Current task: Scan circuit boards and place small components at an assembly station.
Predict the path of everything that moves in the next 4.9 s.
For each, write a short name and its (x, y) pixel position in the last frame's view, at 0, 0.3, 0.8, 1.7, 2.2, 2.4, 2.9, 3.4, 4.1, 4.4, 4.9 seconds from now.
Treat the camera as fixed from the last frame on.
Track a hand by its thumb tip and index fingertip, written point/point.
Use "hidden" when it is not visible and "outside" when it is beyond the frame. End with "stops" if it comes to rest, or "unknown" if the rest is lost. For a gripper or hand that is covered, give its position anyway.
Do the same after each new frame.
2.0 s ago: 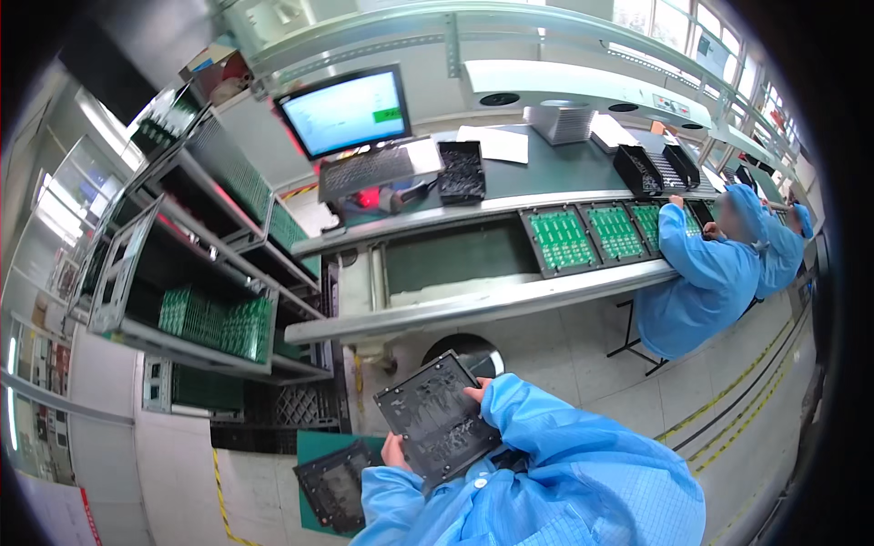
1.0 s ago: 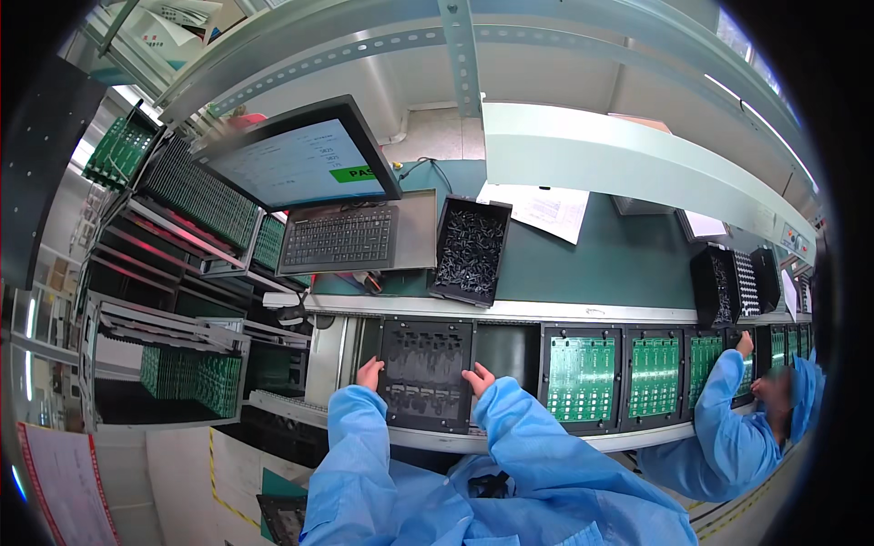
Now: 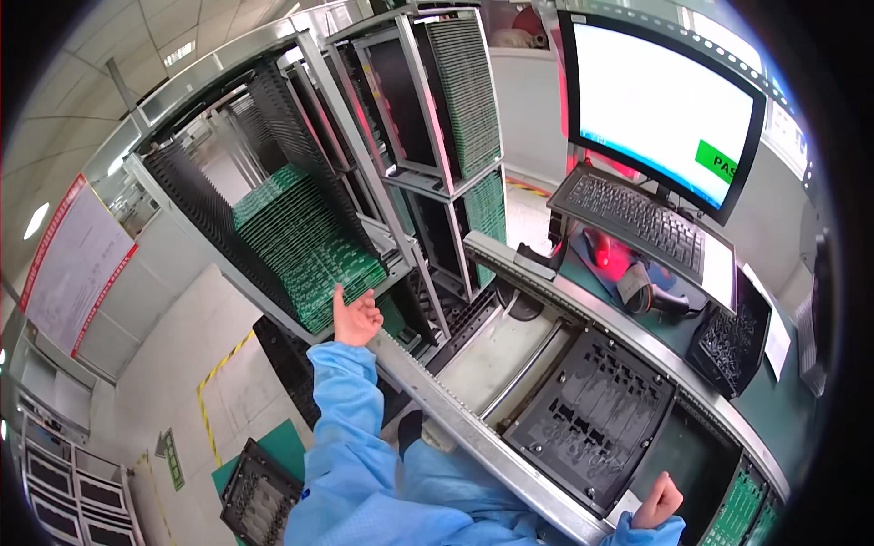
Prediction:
green circuit board: hidden (338, 280) (393, 346) (510, 367) (542, 369) (495, 368) (621, 395) (610, 422) (612, 427) (616, 428) (629, 433)
handheld barcode scanner: (646, 291) (646, 291) (642, 288) (625, 326) (672, 290) (631, 280) (649, 282) stops
left hand: (336, 283)/(370, 293) (326, 284)/(360, 282) (388, 375)/(408, 390) (494, 422)/(499, 426) (524, 419)/(527, 428) (476, 416)/(483, 426) (608, 533)/(635, 481) (574, 471)/(613, 461) (577, 474)/(608, 469) (564, 475)/(583, 457) (566, 463)/(572, 459)
right hand: (666, 474)/(659, 499) (675, 471)/(669, 495) (664, 310)/(660, 274) (637, 339)/(630, 315) (679, 301)/(682, 282) (641, 301)/(645, 268) (622, 495)/(629, 469) (630, 474)/(615, 463) (635, 526)/(635, 515) (616, 515)/(623, 501) (626, 508)/(631, 502)

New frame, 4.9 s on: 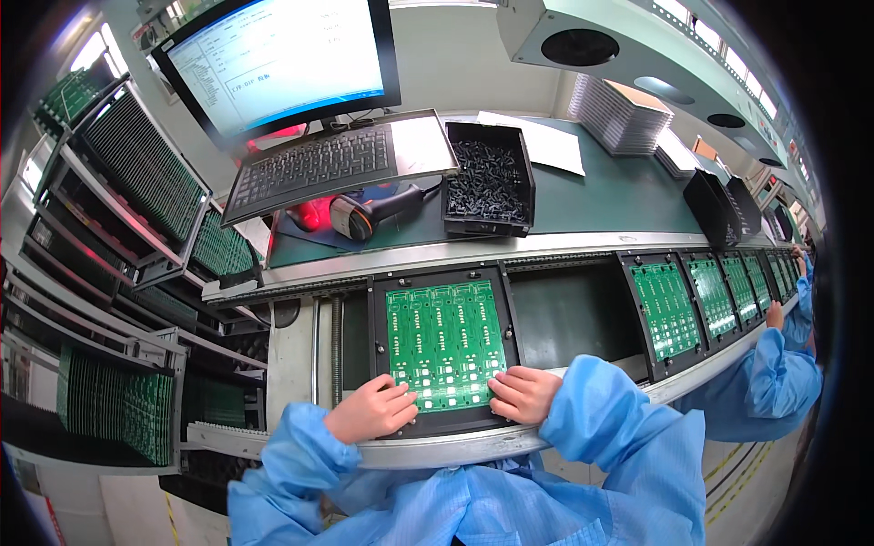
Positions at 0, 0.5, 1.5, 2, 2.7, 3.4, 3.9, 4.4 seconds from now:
left hand: (406, 415)/(408, 409) (408, 286)/(417, 279) (522, 498)/(529, 492) (546, 504)/(553, 499) (494, 520)/(505, 503) (498, 514)/(498, 504) (493, 516)/(493, 504) (489, 518)/(490, 506)
right hand: (505, 402)/(502, 396) (483, 280)/(480, 269) (594, 481)/(591, 475) (572, 433)/(577, 417) (530, 521)/(528, 511) (566, 453)/(560, 448) (551, 430)/(546, 426) (543, 428)/(540, 427)

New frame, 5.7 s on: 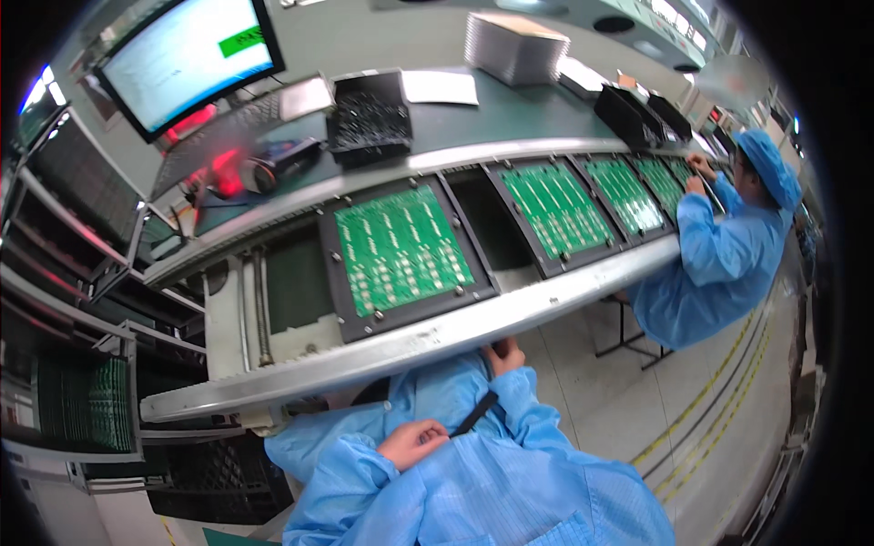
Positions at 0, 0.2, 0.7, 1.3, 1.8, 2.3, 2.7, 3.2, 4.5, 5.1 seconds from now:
small black component: hidden hidden hidden hidden hidden (369, 126) (375, 215) (377, 231) (373, 210) (377, 207)
small black component: hidden hidden hidden hidden hidden (405, 97) (458, 174) (444, 192) (452, 195) (463, 184)
left hand: (443, 440)/(445, 435) (434, 432)/(437, 425) (386, 417)/(397, 404) (370, 147)/(371, 145) (369, 136)/(369, 138) (363, 128)/(366, 127) (373, 217)/(373, 227) (369, 231)/(383, 235) (368, 222)/(367, 215) (373, 214)/(371, 209)
right hand: (484, 347)/(497, 335) (486, 349)/(496, 339) (498, 347)/(496, 335) (382, 132)/(379, 133) (397, 136)/(399, 139) (409, 98)/(404, 96) (459, 173)/(457, 173) (447, 194)/(453, 190) (456, 198)/(459, 193) (463, 181)/(464, 183)

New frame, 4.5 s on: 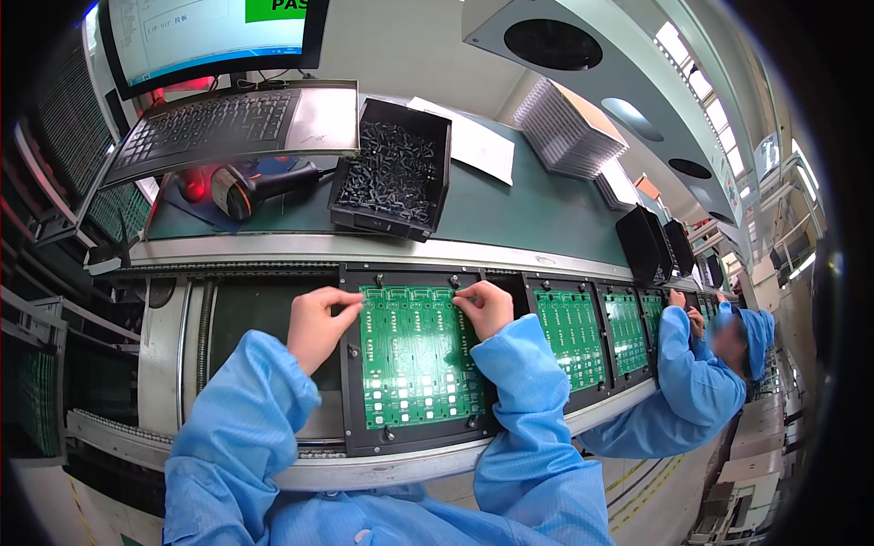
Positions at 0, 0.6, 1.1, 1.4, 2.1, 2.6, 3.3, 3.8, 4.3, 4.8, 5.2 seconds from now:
small black component: (365, 296) (370, 289) (373, 289) (375, 290) (387, 292) hidden hidden hidden hidden hidden hidden
small black component: (455, 295) (473, 291) (472, 292) (471, 291) (464, 291) (465, 291) (465, 295) (469, 297) (485, 291) hidden hidden
left hand: (356, 309)/(356, 299) (362, 297)/(362, 290) (367, 298)/(366, 292) (370, 298)/(369, 293) (383, 298)/(382, 299) (412, 266)/(404, 268) (268, 380)/(277, 360) (188, 451)/(197, 442) (189, 452)/(206, 446) outside outside
right hand: (459, 300)/(463, 295) (475, 288)/(474, 289) (479, 294)/(474, 288) (479, 295)/(472, 288) (468, 293)/(465, 289) (468, 295)/(469, 289) (469, 297)/(470, 291) (474, 300)/(474, 296) (487, 290)/(487, 287) (254, 337)/(229, 326) outside

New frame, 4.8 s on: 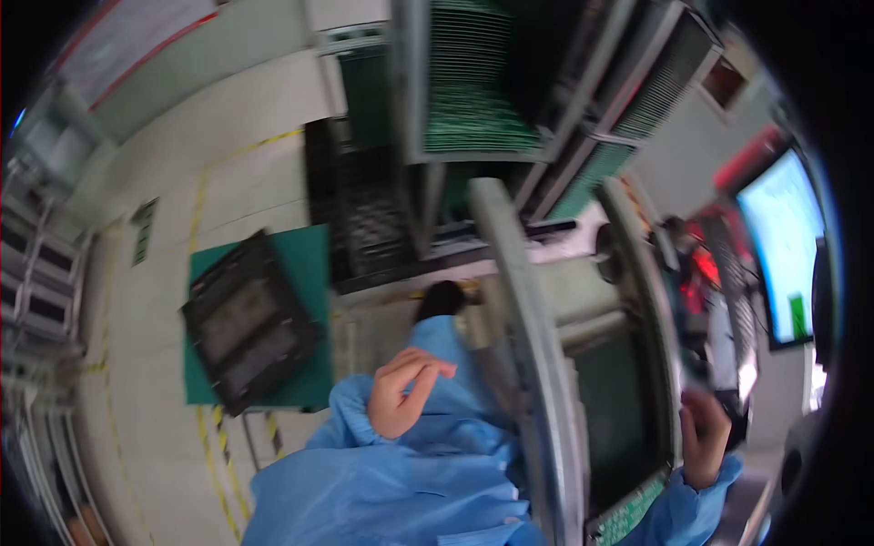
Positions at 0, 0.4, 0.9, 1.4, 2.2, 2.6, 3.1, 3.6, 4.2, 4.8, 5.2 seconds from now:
handheld barcode scanner: (692, 317) (692, 317) (692, 317) (692, 317) (692, 317) (692, 317) (692, 317) (682, 326) (675, 339) (670, 346) (675, 355)
black board carrier tray: (250, 324) (238, 328) (330, 303) (604, 372) (589, 370) (597, 411) stops
green circuit board: hidden hidden hidden hidden hidden (454, 127) (466, 150) (583, 273) (594, 294) (591, 297) (593, 302)
left hand: (433, 373)/(443, 378) (213, 380)/(209, 387) (248, 371)/(238, 349) (551, 316)/(562, 306) (557, 324)/(564, 311) (460, 122)/(485, 150) (456, 164)/(470, 168) (549, 312)/(555, 330) (558, 332)/(560, 345) (556, 336)/(555, 348) (558, 340)/(556, 349)
right hand: (686, 413)/(687, 396) (279, 325)/(289, 305) (394, 353)/(414, 328) (578, 448)/(596, 445) (577, 444)/(592, 443) (602, 469)/(618, 463) (637, 460)/(657, 436) (676, 344)/(691, 326) (673, 352)/(681, 337) (671, 363)/(679, 345) (677, 369)/(683, 353)

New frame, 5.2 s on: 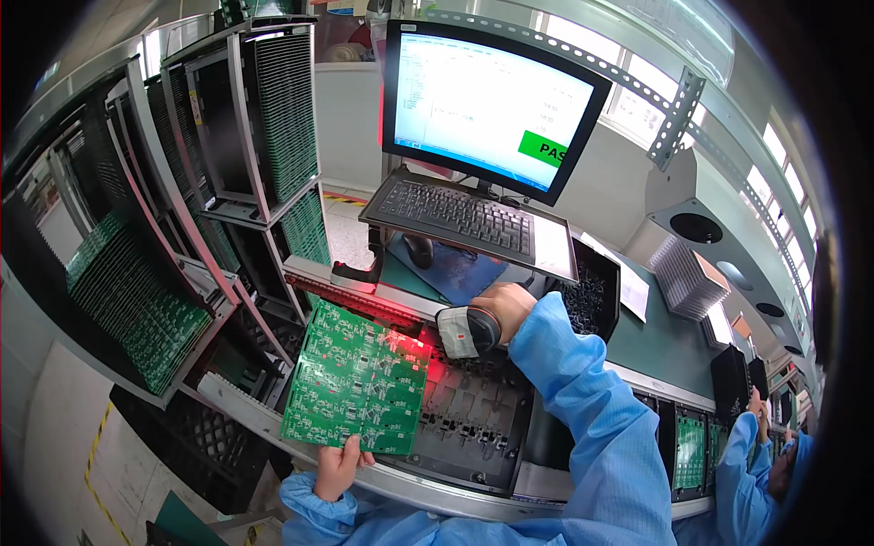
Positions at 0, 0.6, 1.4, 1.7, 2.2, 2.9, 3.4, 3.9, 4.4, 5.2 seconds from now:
handheld barcode scanner: (468, 332) (467, 277) (476, 280) stops
green circuit board: (356, 379) (360, 376) (507, 389) (476, 413) (478, 413) (480, 414) (490, 418) stops
left hand: (357, 437)/(366, 441) (356, 430)/(368, 443) (498, 491)/(518, 444) (462, 473)/(482, 443) (464, 467)/(482, 444) (436, 474)/(447, 453) (436, 457)/(439, 453) (477, 351)/(479, 351) (544, 344)/(560, 339) (564, 303)/(562, 303)
right hand: (488, 331)/(480, 314) (480, 293)/(481, 268) (527, 469)/(526, 443) (508, 461)/(499, 440) (536, 493)/(505, 487) (503, 492)/(505, 479) (516, 469)/(513, 461) (531, 372)/(532, 371) (590, 327)/(587, 320) (579, 315)/(580, 318)

